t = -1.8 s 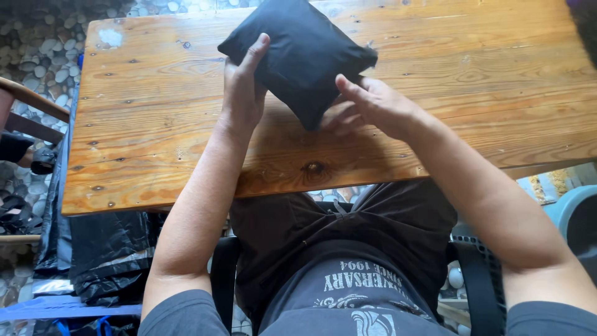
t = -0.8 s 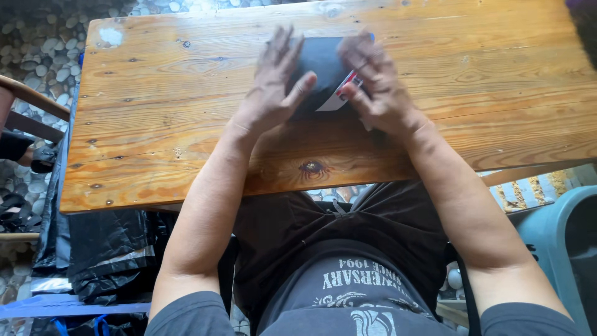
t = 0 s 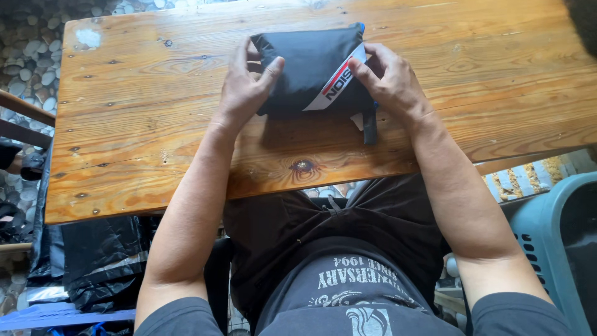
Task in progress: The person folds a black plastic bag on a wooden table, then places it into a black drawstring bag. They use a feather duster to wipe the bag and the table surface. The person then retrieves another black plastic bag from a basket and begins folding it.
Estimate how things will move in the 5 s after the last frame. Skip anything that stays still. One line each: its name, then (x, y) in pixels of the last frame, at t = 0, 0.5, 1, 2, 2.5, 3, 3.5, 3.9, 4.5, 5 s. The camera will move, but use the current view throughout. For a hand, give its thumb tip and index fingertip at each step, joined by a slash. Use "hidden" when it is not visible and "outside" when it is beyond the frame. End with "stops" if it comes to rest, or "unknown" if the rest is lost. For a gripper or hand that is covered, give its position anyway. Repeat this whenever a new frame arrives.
black pouch with logo stripe: (310, 71) (319, 70) (370, 68) outside outside outside outside outside hidden hidden
left hand: (280, 61)/(252, 38) (276, 54)/(268, 53) (323, 48)/(315, 53) outside (550, 295)/outside (551, 298)/(554, 241) (549, 285)/(581, 232) (453, 179)/(458, 149) (178, 149)/(162, 132) (16, 220)/(28, 218)
right hand: (351, 62)/(357, 51) (370, 58)/(365, 36) (435, 44)/(424, 52) outside outside (567, 269)/outside outside (523, 139)/(523, 129) (246, 163)/(234, 145) (123, 252)/(124, 248)

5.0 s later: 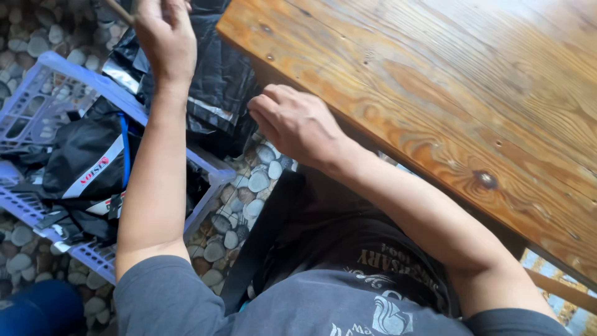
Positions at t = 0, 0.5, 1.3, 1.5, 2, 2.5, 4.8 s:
black plastic bag with blue patch: (216, 70) (214, 67) (210, 68) (206, 71) (199, 74) (204, 69) (50, 7)
left hand: outside/(182, 1) (192, 66)/(187, 76) (168, 67)/(148, 74) (166, 66)/(147, 71) (149, 53)/(130, 39) (170, 68)/(143, 76) unknown
right hand: (255, 112)/(255, 108) (234, 94)/(242, 109) (239, 91)/(247, 97) (239, 91)/(258, 96) (241, 88)/(247, 95) (243, 89)/(248, 99) outside

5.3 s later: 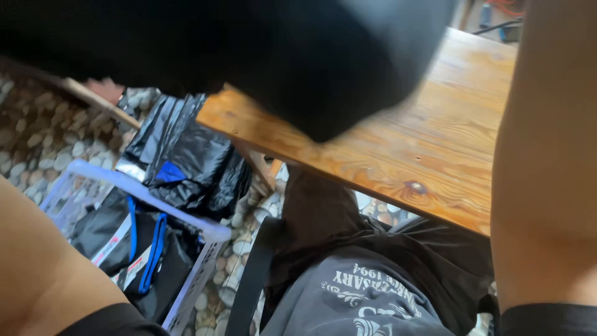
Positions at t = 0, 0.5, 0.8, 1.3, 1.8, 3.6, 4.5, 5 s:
black plastic bag with blue patch: (277, 120) (487, 114) (457, 117) (496, 121) (507, 111) (550, 119) stops
feather duster with green handle: hidden outside outside outside outside hidden (421, 108) (469, 108)

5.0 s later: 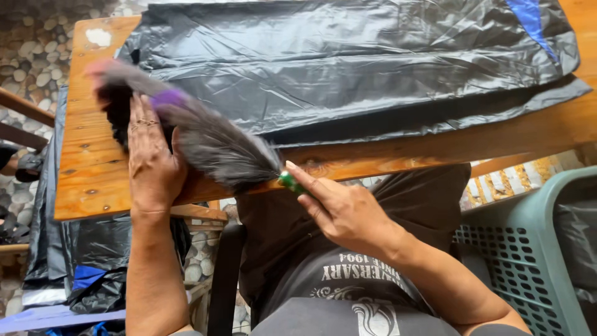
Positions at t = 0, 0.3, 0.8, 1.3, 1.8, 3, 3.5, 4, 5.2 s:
black plastic bag with blue patch: (350, 70) (350, 70) (350, 70) (350, 70) (350, 70) (350, 70) (353, 90) (348, 90) (326, 75)
feather duster with green handle: (196, 131) (436, 56) (278, 96) (391, 60) (348, 69) (555, 32) (577, 55) hidden (578, 43)
left hand: (178, 132)/(145, 102) (193, 134)/(160, 106) (194, 134)/(159, 105) (188, 131)/(152, 104) (190, 134)/(150, 109) (188, 134)/(140, 114) (139, 102)/(103, 100) (173, 151)/(142, 99) (168, 133)/(189, 114)
right hand: (305, 200)/(294, 161) (468, 147)/(476, 116) (381, 184)/(372, 150) (401, 164)/(409, 126) (408, 159)/(406, 128) (561, 80)/(573, 55) (570, 110)/(586, 115) (561, 112)/(569, 51) (512, 98)/(469, 76)

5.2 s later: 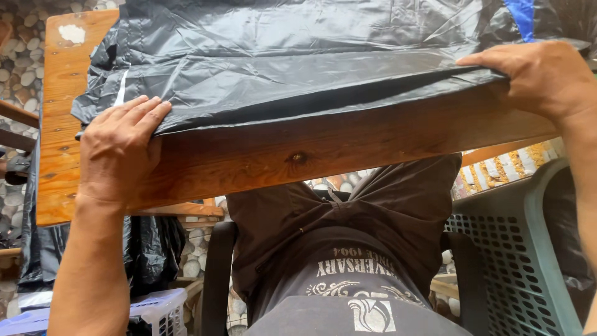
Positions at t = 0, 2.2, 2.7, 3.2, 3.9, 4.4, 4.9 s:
black plastic bag with blue patch: (312, 61) (304, 76) (316, 63) (300, 62) stops
feather duster with green handle: (576, 19) hidden hidden (527, 5) (208, 81) (329, 58) (378, 47)
left hand: (148, 127)/(169, 106) (184, 49)/(160, 32) (128, 61)/(100, 37) (133, 66)/(115, 48) (107, 63)/(94, 38) (169, 104)/(152, 66) (164, 98)/(148, 64)

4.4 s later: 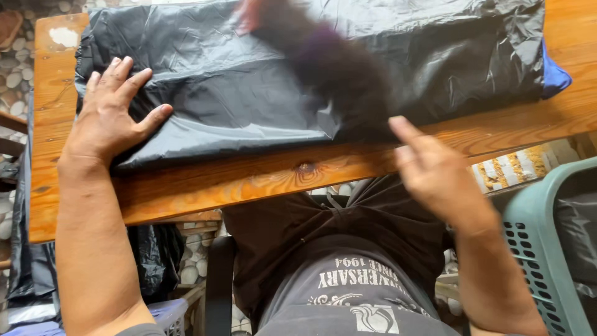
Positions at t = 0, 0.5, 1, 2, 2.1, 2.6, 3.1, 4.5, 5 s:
feather duster with green handle: (331, 63) (381, 52) (537, 43) (207, 96) (128, 156) (130, 120) (339, 57) hidden (591, 38)
left hand: (167, 113)/(148, 72) (161, 106)/(143, 71) (161, 108)/(144, 72) (35, 64)/(54, 45) (6, 69)/(18, 44) (28, 65)/(13, 49) (165, 103)/(139, 69) (153, 88)/(130, 62) (103, 63)/(58, 63)
right hand: (401, 154)/(394, 120) (434, 150)/(432, 117) (544, 107)/(554, 93) (273, 204)/(252, 163) (241, 220)/(214, 181) (255, 209)/(232, 168) (414, 143)/(395, 105) unknown

